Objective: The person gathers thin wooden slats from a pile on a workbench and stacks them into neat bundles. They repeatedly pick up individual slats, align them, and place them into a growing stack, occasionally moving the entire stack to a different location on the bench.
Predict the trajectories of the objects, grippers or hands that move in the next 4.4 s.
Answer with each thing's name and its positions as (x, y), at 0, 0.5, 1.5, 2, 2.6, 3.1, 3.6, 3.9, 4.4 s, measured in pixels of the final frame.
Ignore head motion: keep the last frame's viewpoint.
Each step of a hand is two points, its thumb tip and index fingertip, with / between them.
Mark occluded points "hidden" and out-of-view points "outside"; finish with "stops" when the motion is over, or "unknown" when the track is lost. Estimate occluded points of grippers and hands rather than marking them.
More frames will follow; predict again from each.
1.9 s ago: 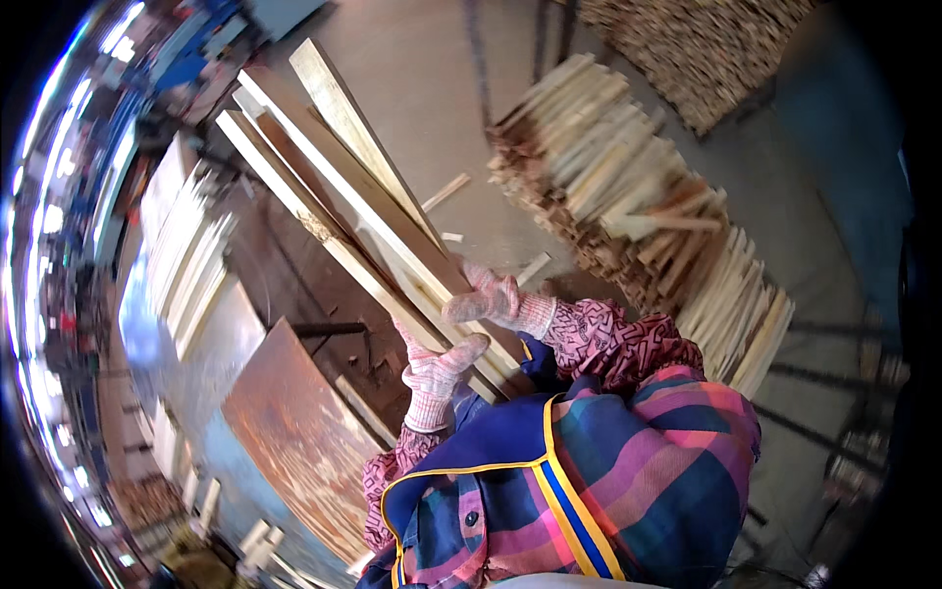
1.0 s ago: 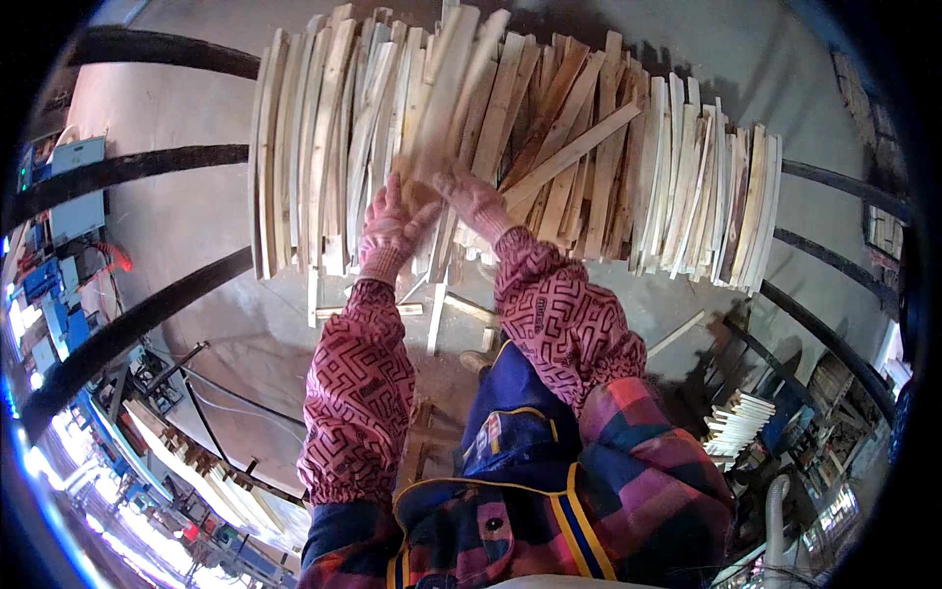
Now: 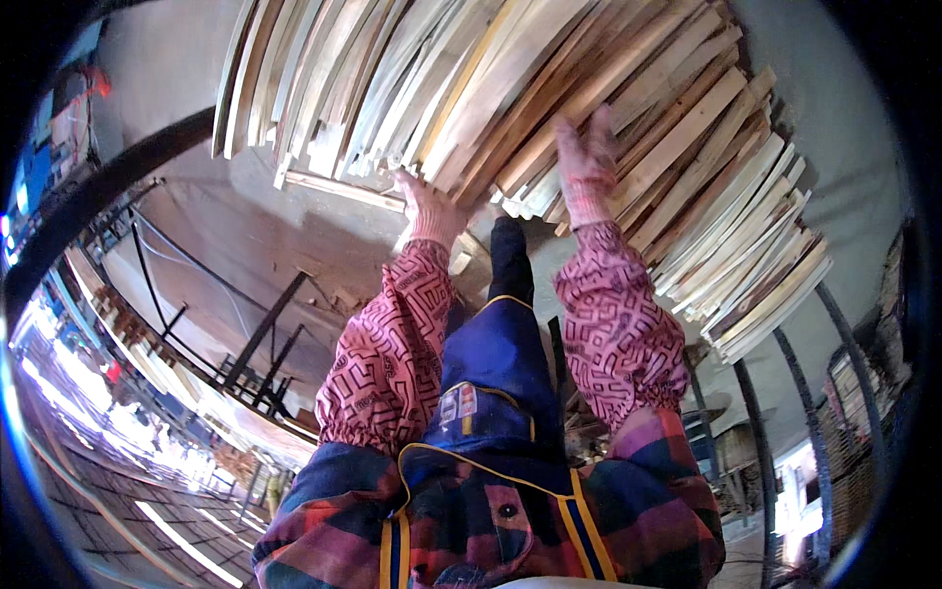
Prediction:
narrow tan wooden slat: hidden hidden (487, 525) (487, 525) (487, 525) (478, 519) (472, 517) (472, 518) (470, 510)
broad pale wooden slat: hidden hidden hidden (377, 512) (423, 514) (397, 501) (424, 528) (420, 513) (414, 491)
light wooden slat: hidden hidden hidden hidden hidden (404, 499) (411, 499) (416, 500) (425, 501)
left hand: (397, 176)/(429, 182) (404, 245)/(392, 231) (481, 460)/(485, 449) (511, 469)/(519, 457) (484, 504)/(493, 500) (470, 494)/(478, 493) (455, 497)/(471, 492) (458, 500)/(473, 492) (458, 490)/(468, 486)
right hand: (555, 116)/(609, 107) (549, 203)/(555, 179) (474, 470)/(466, 461) (450, 484)/(447, 478) (428, 501)/(420, 509) (404, 499)/(397, 496) (414, 523)/(412, 522) (420, 514)/(418, 512) (414, 504)/(409, 500)

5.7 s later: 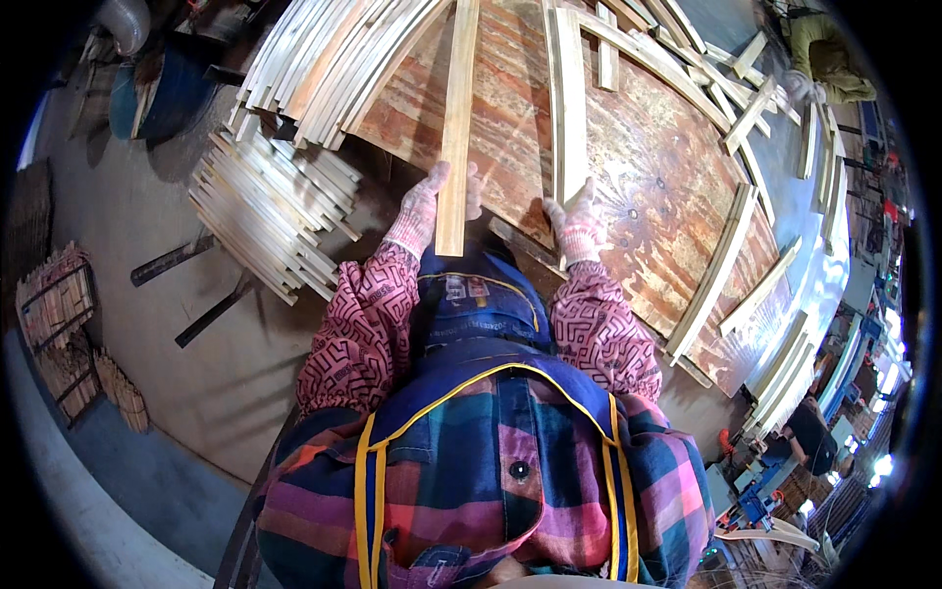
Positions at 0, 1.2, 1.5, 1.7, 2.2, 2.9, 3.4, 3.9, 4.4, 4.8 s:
narrow tan wooden slat: (458, 125) (418, 96) stops
broad pale wooden slat: (573, 118) (577, 152) (553, 128) (515, 126) (491, 131) (412, 29) hidden hidden hidden hidden
light wooden slat: (556, 118) (540, 131) (540, 131) (533, 122) (543, 118) (555, 142) (510, 111) (508, 90) (525, 65) (558, 86)
pale wooden slat: hidden hidden (661, 59) (661, 59) (661, 59) (661, 59) (661, 59) (626, 60) (514, 81) (521, 92)
long pale wooden slat: hidden hidden hidden hidden hidden hidden hidden hidden outside (676, 128)
left hand: (446, 161)/(472, 171) (512, 172)/(505, 142) (550, 194)/(553, 179) (497, 203)/(500, 185) (482, 202)/(483, 193) (375, 101)/(367, 65) (508, 178)/(487, 162) (601, 119)/(583, 117) (495, 178)/(474, 133) (508, 168)/(494, 121)
right hand: (550, 200)/(598, 177) (582, 223)/(567, 211) (569, 206)/(561, 205) (515, 194)/(547, 162) (535, 216)/(570, 181) (548, 216)/(547, 197) (574, 156)/(575, 141) (620, 91)/(602, 82) (618, 45)/(629, 13) (680, 204)/(680, 194)

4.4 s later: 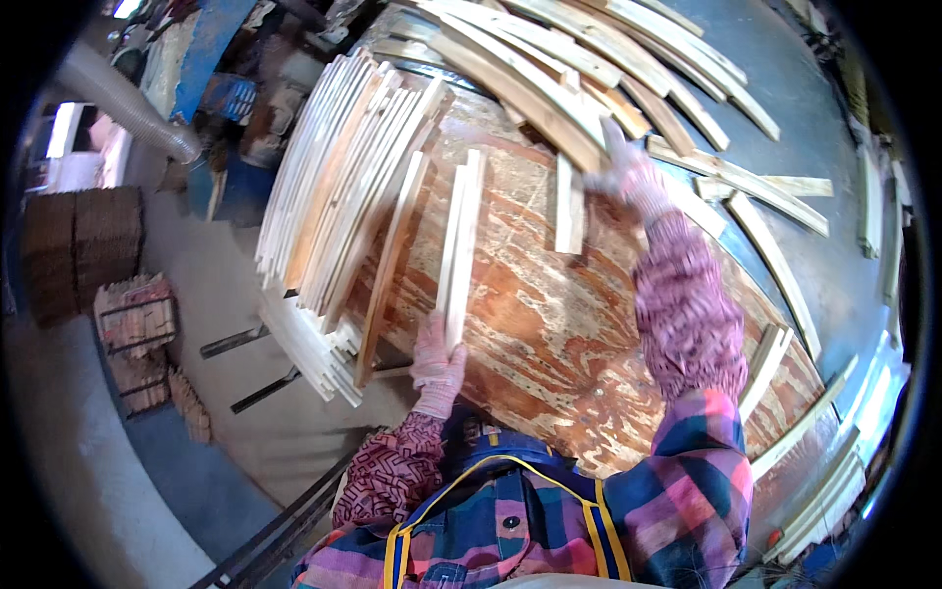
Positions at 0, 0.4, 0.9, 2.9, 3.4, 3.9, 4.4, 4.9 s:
pinkish brown wooden slat: (515, 100) (515, 100) (515, 100) (416, 249) (343, 204) (344, 222) stops
long pale wooden slat: (523, 71) (648, 293) (742, 308) (773, 442) stops
long whitish wooden slat: hidden (584, 115) (584, 115) (595, 197) (608, 292) (675, 342) (793, 434) (793, 434)
yellowish wooden slat: (499, 100) (499, 100) (499, 100) (499, 100) (499, 100) (499, 100) (499, 100) (456, 88)
left hand: (459, 348)/(432, 311) (476, 336)/(458, 292) (539, 338)/(533, 288) (417, 327)/(405, 296) (339, 261)/(323, 252) (499, 306)/(492, 267) (521, 294)/(509, 259) (480, 208)/(483, 195)
right hand: (586, 183)/(607, 124) (667, 373)/(680, 352) (710, 380)/(723, 373) (587, 269)/(591, 251) (611, 373)/(575, 379) (657, 414)/(624, 417) (686, 304)/(710, 284) (514, 146)/(508, 171)

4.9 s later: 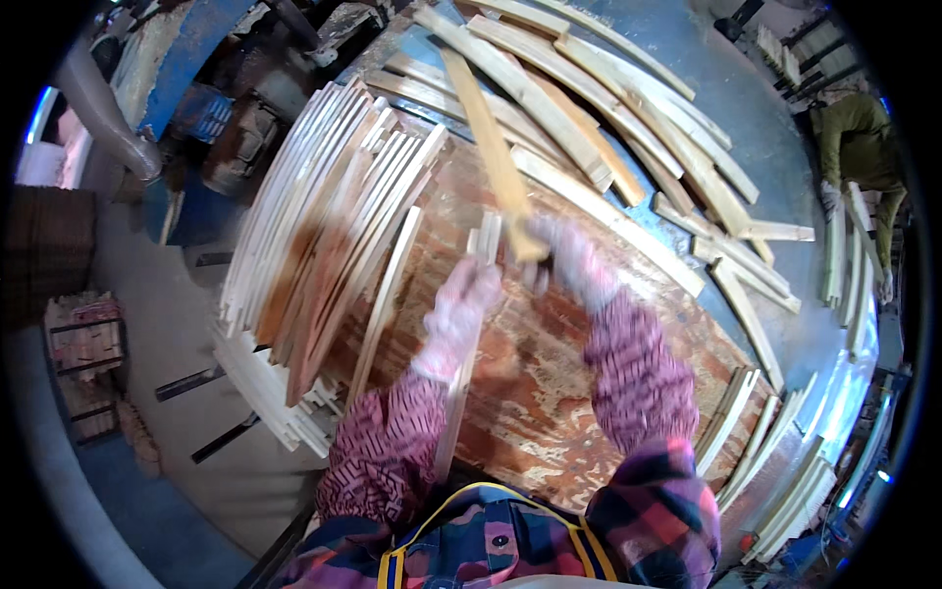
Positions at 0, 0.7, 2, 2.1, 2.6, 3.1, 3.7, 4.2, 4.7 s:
knotted pale wooden slat: (523, 96) (601, 252) (615, 410) (601, 399) (522, 350) stops
thin pale wooden slat: hidden hidden hidden hidden (394, 301) (414, 293) (407, 289) (436, 280) (436, 280)
long cream wooden slat: (611, 216) (611, 216) (611, 216) (611, 216) (597, 209) (590, 192) (501, 115) (593, 247) (547, 297)
left hand: (493, 279)/(488, 259) (432, 440)/(415, 407) (567, 381)/(557, 356) (573, 381)/(565, 364) (383, 388)/(369, 357) (393, 370)/(379, 330) (389, 375)/(375, 353) (475, 328)/(435, 287) (551, 346)/(549, 330)
right hand: (530, 213)/(519, 238) (624, 362)/(651, 327) (585, 420)/(570, 400) (561, 423)/(552, 410) (563, 183)/(573, 151) (649, 258)/(661, 236) (580, 177)/(586, 151) (630, 334)/(598, 345) (597, 188)/(603, 163)

